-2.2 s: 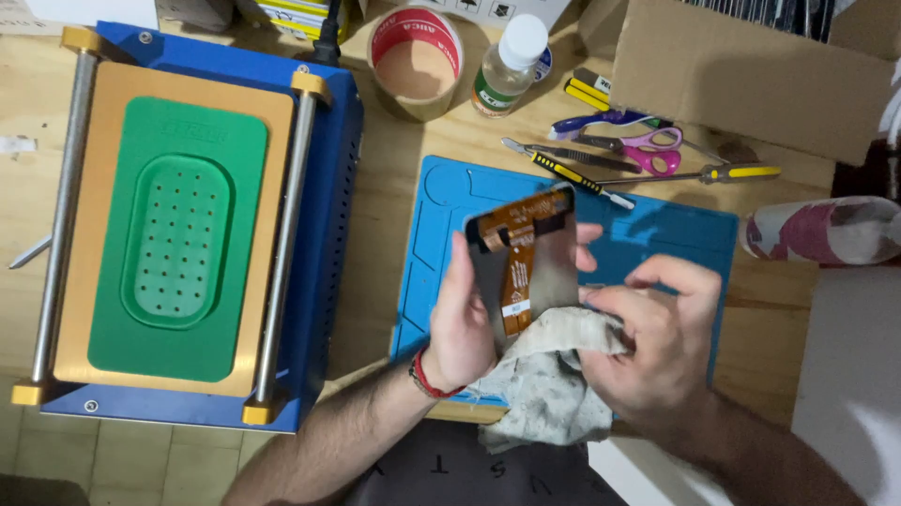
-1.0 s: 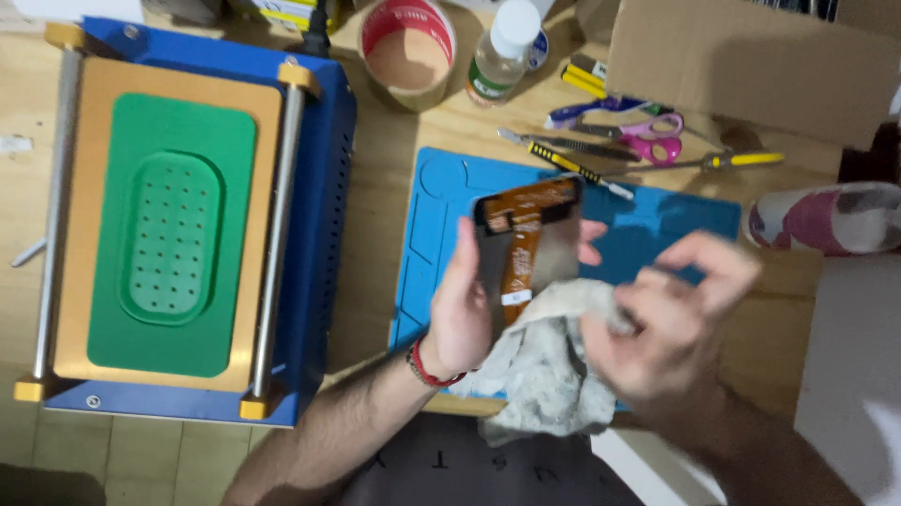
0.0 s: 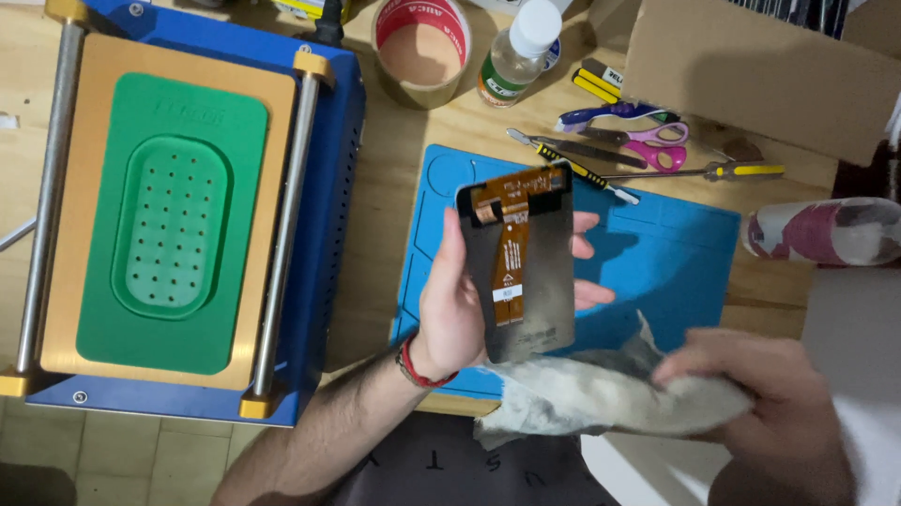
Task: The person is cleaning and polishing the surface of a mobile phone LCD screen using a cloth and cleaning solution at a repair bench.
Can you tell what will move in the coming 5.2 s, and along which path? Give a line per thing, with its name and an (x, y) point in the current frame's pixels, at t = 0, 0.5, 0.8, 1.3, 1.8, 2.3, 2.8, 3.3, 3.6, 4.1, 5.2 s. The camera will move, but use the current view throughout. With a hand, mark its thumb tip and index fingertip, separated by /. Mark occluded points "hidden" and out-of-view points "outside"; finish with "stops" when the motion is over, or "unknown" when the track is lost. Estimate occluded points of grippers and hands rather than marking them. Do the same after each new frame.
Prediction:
phone LCD screen with orange flex cable: (520, 263) (529, 263) (538, 267) (537, 260) (546, 267) (544, 267) (544, 268) (536, 260) (534, 261) (544, 260) (548, 259)
stained white cloth: (612, 394) (636, 461) (629, 409) (614, 369) stops
spray bottle with pink and white label: (825, 232) (825, 232) (825, 232) (825, 232) (825, 232) (825, 232) (825, 232) (847, 260) (707, 449) (659, 502) outside
left hand: (446, 213)/(584, 220) (459, 193)/(601, 215) (473, 208)/(602, 226) (482, 208)/(589, 220) (491, 213)/(596, 229) (491, 213)/(593, 231) (489, 211)/(595, 232) (483, 208)/(585, 224) (477, 206)/(585, 224) (493, 212)/(590, 229) (496, 211)/(590, 228)
right hand: (665, 420)/(660, 384) (724, 457)/(732, 476) (635, 382)/(628, 373) (692, 267)/(688, 262) (695, 262)/(731, 284) (715, 281)/(717, 272) (766, 309)/(761, 297) outside (726, 413)/(674, 367) (684, 486)/(648, 472) outside/(640, 485)

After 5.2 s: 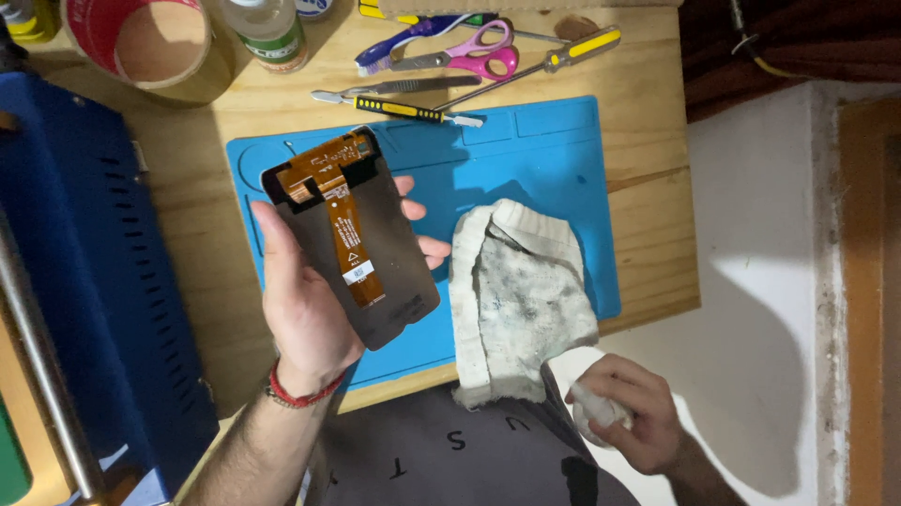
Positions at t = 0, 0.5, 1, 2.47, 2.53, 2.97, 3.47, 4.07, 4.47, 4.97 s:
phone LCD screen with orange flex cable: (353, 236) (361, 243) (352, 241) (335, 243) (339, 242) (318, 250) (339, 247) (313, 243) (349, 249) (320, 247)
stained white cloth: (521, 298) (521, 298) (521, 298) (484, 259) (483, 257) (495, 261) (653, 258) (494, 249) (494, 244) (481, 254)
spray bottle with pink and white label: (600, 410) (711, 119) (679, 96) stops
left hand: (257, 210)/(394, 184) (265, 210)/(401, 186) (255, 210)/(396, 185) (240, 218)/(398, 188) (243, 219)/(400, 184) (207, 220)/(358, 175) (222, 214)/(389, 176) (225, 224)/(371, 177) (256, 223)/(388, 165) (218, 232)/(369, 163)
right hand: (593, 418)/(574, 400) (798, 109)/(842, 30) (682, 253)/(670, 235) (386, 396)/(425, 299) (390, 368)/(422, 290) (519, 293)/(513, 284) (703, 282)/(757, 291) (440, 315)/(423, 298) (440, 306)/(426, 287) (441, 340)/(403, 311)

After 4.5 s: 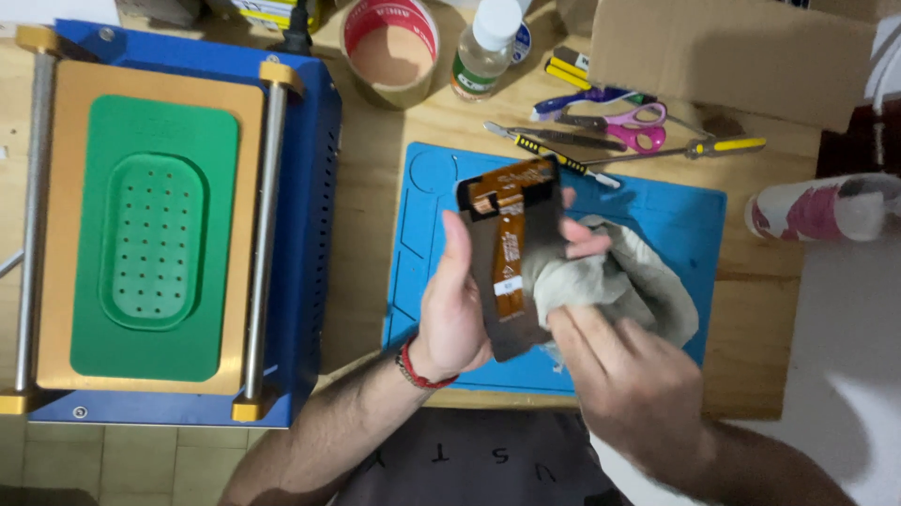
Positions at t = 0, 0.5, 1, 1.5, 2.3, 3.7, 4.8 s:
phone LCD screen with orange flex cable: (514, 259) (493, 250) (495, 250) (518, 254) (541, 288) (513, 260) (493, 262)
stained white cloth: (617, 292) (599, 296) (606, 301) (610, 300) (613, 284) (591, 291) (672, 343)
left hand: (448, 215)/(570, 199) (422, 214)/(553, 192) (428, 219)/(559, 195) (455, 227)/(577, 210) (495, 252)/(578, 260) (444, 208)/(572, 213) (409, 205)/(565, 214)
right hand: (572, 332)/(554, 311) (565, 363)/(529, 327) (586, 383)/(545, 347) (575, 330)/(559, 326) (580, 324)/(571, 309) (567, 351)/(540, 347) (718, 357)/(752, 333)

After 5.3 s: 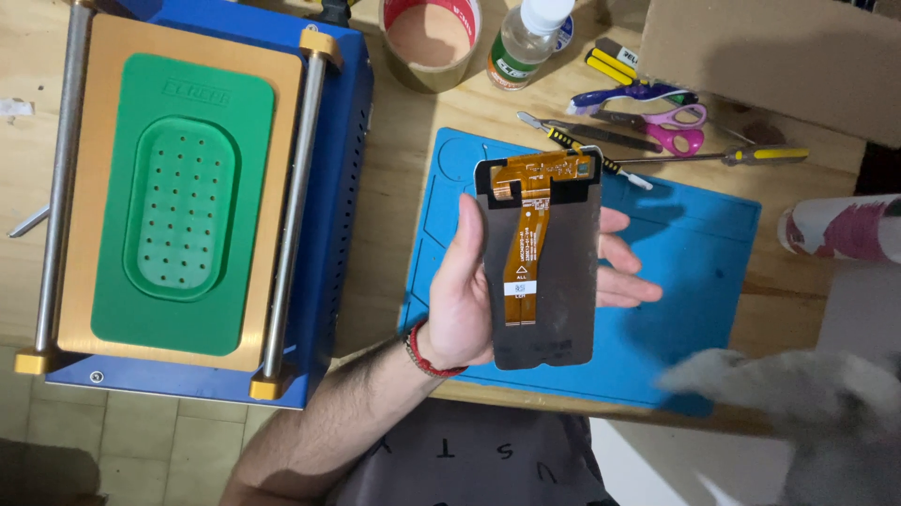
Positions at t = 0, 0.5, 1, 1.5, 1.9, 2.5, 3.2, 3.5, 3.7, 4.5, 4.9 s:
phone LCD screen with orange flex cable: (541, 259) (550, 255) (530, 245) (544, 247) (555, 245) (571, 256) (574, 260) (566, 250) (573, 255) (565, 241) (569, 249)
stained white cloth: (788, 394) (627, 307) (615, 299) (592, 301) (586, 311) (584, 317) (580, 327) (574, 329) (575, 334) (578, 323) (557, 339)
left hand: (460, 197)/(624, 222) (481, 216)/(631, 226) (462, 205)/(608, 217) (476, 197)/(612, 220) (496, 184)/(627, 217) (521, 195)/(641, 231) (520, 199)/(636, 215) (513, 197)/(637, 220) (516, 200)/(642, 228) (502, 199)/(589, 188) (507, 201)/(609, 208)
right hand: (724, 328)/(688, 334) (586, 355)/(591, 304) (554, 324)/(555, 286) (552, 316)/(561, 290) (566, 322)/(562, 320) (579, 314)/(579, 316) (573, 314)/(585, 326) (593, 320)/(597, 322) (577, 322)/(585, 325) (582, 300)/(605, 317) (581, 314)/(603, 325)

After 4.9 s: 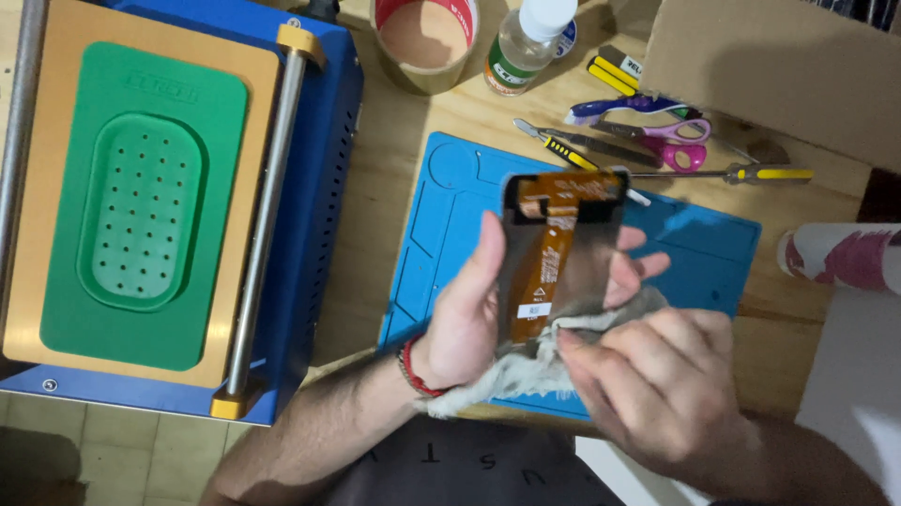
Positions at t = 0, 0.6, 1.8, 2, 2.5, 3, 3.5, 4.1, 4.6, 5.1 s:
phone LCD screen with orange flex cable: (558, 270) (569, 274) (557, 278) (544, 276) (625, 352) (567, 294) (571, 249) (591, 280) (601, 311) (569, 257)
stained white cloth: (542, 363) (559, 357) (609, 372) (606, 371) (684, 321) (701, 271) (651, 271) (681, 287) (680, 290) (649, 265)
left hand: (494, 216)/(601, 228) (508, 224)/(613, 230) (489, 235)/(621, 250) (470, 270)/(610, 226) (541, 276)/(666, 279) (558, 265)/(619, 258) (526, 235)/(543, 197) (560, 261)/(578, 226) (576, 276)/(602, 256) (538, 237)/(555, 203)
right hand: (567, 337)/(590, 350) (581, 315)/(592, 329) (579, 294)/(621, 305) (595, 298)/(595, 292) (689, 294)/(698, 285) (812, 249)/(794, 227) (605, 292)/(635, 311) (738, 195)/(693, 215) (655, 230)/(675, 227) (601, 301)/(625, 283)

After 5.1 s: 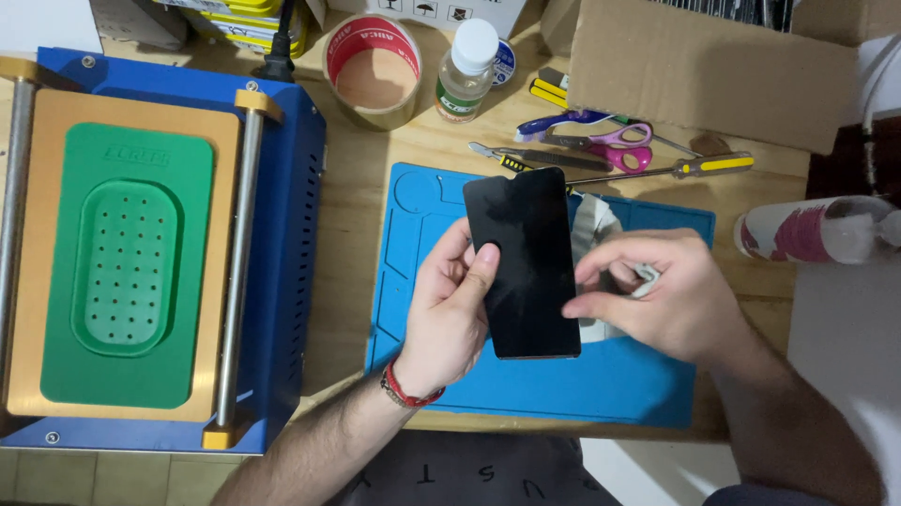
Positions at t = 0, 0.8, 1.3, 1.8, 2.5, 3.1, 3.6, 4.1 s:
phone LCD screen with orange flex cable: (525, 264) (472, 317) (482, 314) (490, 318) (495, 317) (494, 321) (500, 317) (507, 316)
stained white cloth: (601, 264) (632, 274) (660, 291) (803, 439) (649, 304) (637, 305) (671, 342) (693, 366)
left hand: (494, 250)/(507, 217) (409, 227)/(536, 212) (409, 230)/(546, 217) (417, 230)/(555, 223) (428, 228)/(557, 227) (432, 228)/(560, 230) (440, 227)/(567, 231) (432, 235)/(562, 251)
right hand: (563, 302)/(581, 283) (687, 197)/(684, 211) (722, 314)/(719, 288) (879, 390)/(869, 351) (656, 307)/(693, 217) (667, 262)/(666, 253) unknown

